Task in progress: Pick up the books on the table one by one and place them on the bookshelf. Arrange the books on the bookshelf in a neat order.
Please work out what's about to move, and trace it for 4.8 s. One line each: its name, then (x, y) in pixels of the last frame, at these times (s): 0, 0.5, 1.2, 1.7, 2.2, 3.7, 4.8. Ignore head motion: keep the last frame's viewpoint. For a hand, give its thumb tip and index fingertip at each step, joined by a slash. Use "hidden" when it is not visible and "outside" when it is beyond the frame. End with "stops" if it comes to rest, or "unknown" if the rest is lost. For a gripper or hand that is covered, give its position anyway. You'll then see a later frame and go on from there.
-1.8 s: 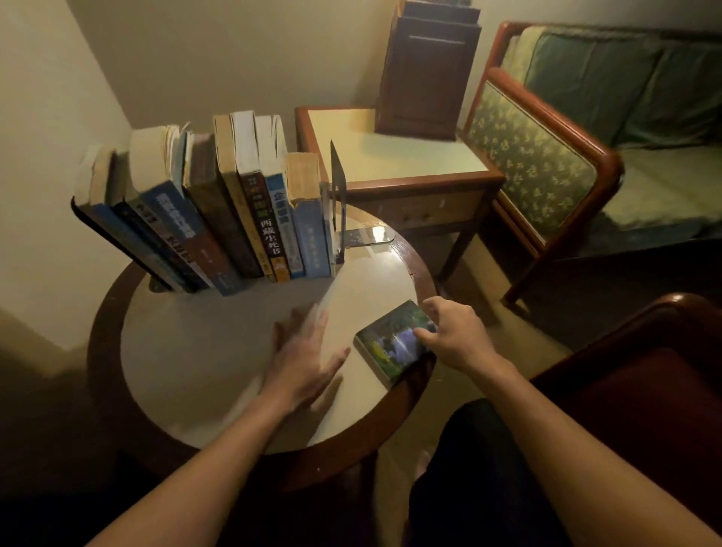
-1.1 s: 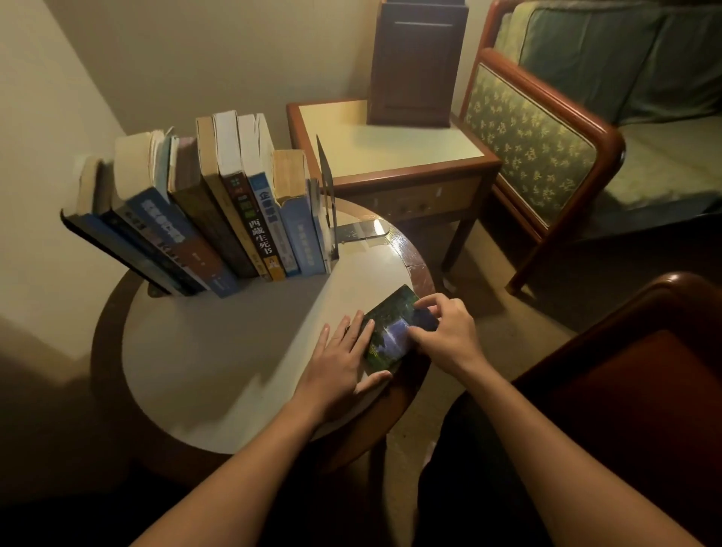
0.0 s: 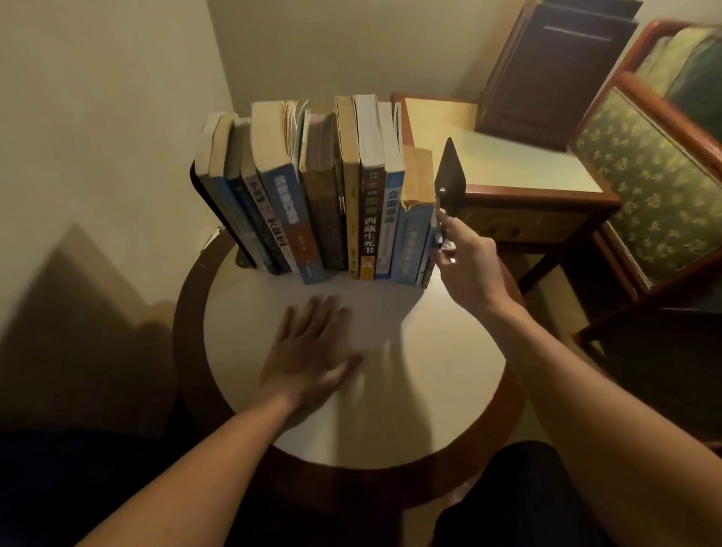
left hand: (361, 350)/(346, 302) (360, 350)/(347, 301) (286, 252)/(232, 210) (257, 198)/(193, 194) (274, 192)/(213, 195) (263, 187)/(213, 173) (266, 186)/(219, 170)
right hand: (438, 248)/(434, 212) (434, 253)/(434, 225) (324, 215)/(311, 145) (215, 124)/(217, 97) (198, 136)/(214, 111) (214, 136)/(230, 101) (215, 138)/(217, 106)

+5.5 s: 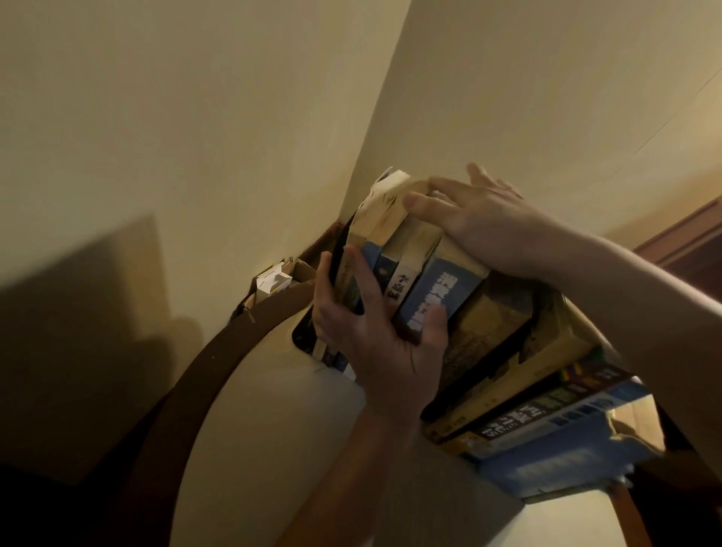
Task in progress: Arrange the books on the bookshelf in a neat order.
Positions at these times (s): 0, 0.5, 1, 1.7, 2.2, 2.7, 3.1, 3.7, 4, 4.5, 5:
small white illustrated book: hidden (573, 483) (573, 483) (573, 483) (573, 483) (573, 483) (573, 483) (573, 483) (573, 483) (585, 492) (582, 489)
row of assorted paperback books: (468, 333) (475, 333) (476, 324) (482, 324) (481, 336) (456, 332) (451, 330) (463, 334) (471, 332) (466, 330) (459, 331)
left hand: (426, 285)/(347, 242) (483, 324)/(350, 260) (457, 304)/(352, 261) (429, 297)/(335, 254) (547, 252)/(550, 166) (524, 277)/(499, 228) (518, 276)/(504, 238) (510, 282)/(497, 246) (511, 281)/(497, 244) (513, 277)/(495, 244) (512, 273)/(498, 243)
right hand: (401, 193)/(417, 176) (498, 217)/(496, 215) (498, 217)/(483, 232) (505, 215)/(489, 247) (443, 493)/(466, 413) (357, 431)/(451, 372) (369, 426)/(443, 368) (398, 478)/(452, 402) (583, 536)/(609, 500) (606, 491)/(638, 495) (608, 487)/(633, 463)

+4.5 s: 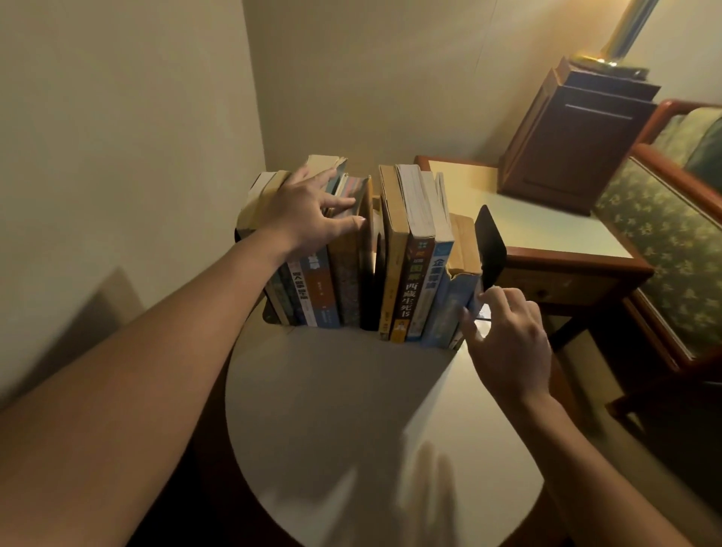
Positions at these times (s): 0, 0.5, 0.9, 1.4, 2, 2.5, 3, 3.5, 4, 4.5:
small dark green book with waterfall cover: (466, 321) (466, 321) (466, 321) (466, 321) (466, 321) (466, 321) (468, 317) (466, 319) (438, 372) (389, 264)
small white illustrated book: (467, 319) (465, 319) (468, 318) (403, 381) (355, 276) (355, 279) (359, 289) stops
right hand: (467, 310)/(484, 304) (470, 309)/(478, 289) (470, 309)/(480, 293) (433, 389)/(436, 344) (362, 276)/(368, 247) (360, 297)/(358, 260) (465, 319)/(483, 293) (464, 312)/(473, 303) (465, 373)/(468, 340) (411, 281)/(427, 252)

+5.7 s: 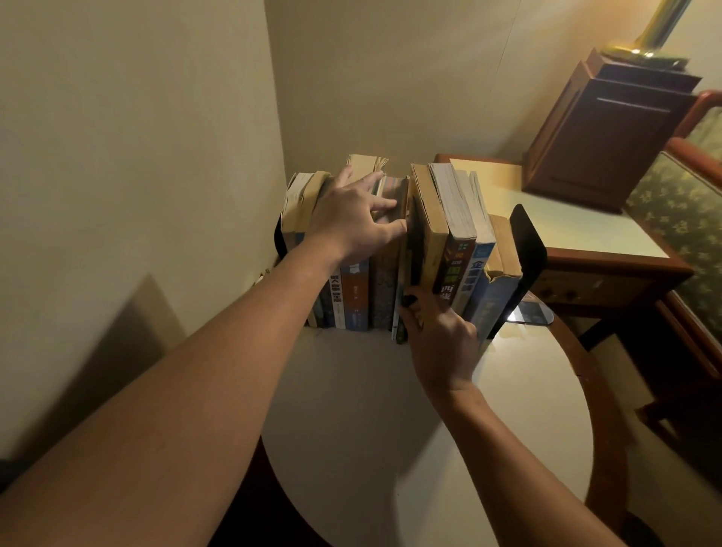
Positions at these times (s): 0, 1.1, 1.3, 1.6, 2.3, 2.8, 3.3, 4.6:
left hand: (408, 217)/(396, 199) (408, 217)/(397, 198) (408, 218)/(398, 198) (409, 217)/(397, 198) (319, 256)/(271, 220) (351, 245)/(283, 250) (360, 235)/(287, 256) (385, 253)/(306, 263)
right hand: (404, 304)/(414, 299) (401, 355)/(415, 309) (389, 351)/(410, 308) (384, 357)/(408, 313) (401, 332)/(398, 289) (300, 194)/(300, 169) (288, 202)/(300, 188) (356, 176)/(365, 153)

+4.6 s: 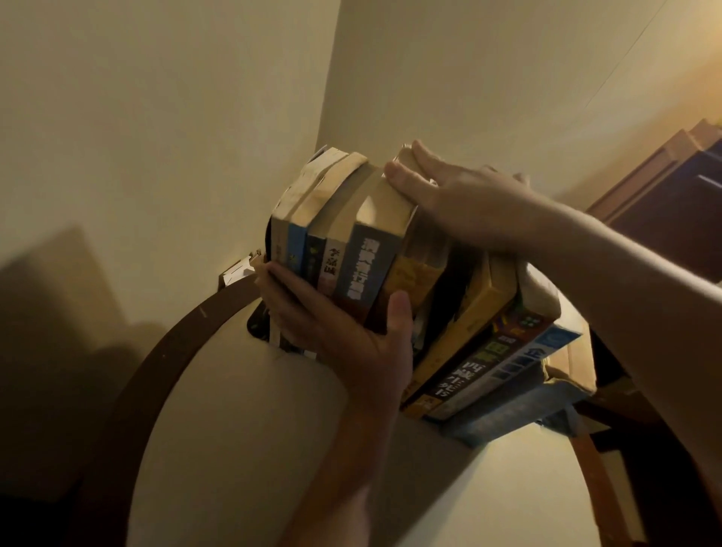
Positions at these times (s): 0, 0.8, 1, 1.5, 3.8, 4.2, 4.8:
left hand: (395, 284)/(281, 263) (395, 269)/(284, 268) stops
right hand: (388, 163)/(410, 141) (384, 156)/(406, 135) (383, 155)/(405, 135) (377, 168)/(380, 152) unknown

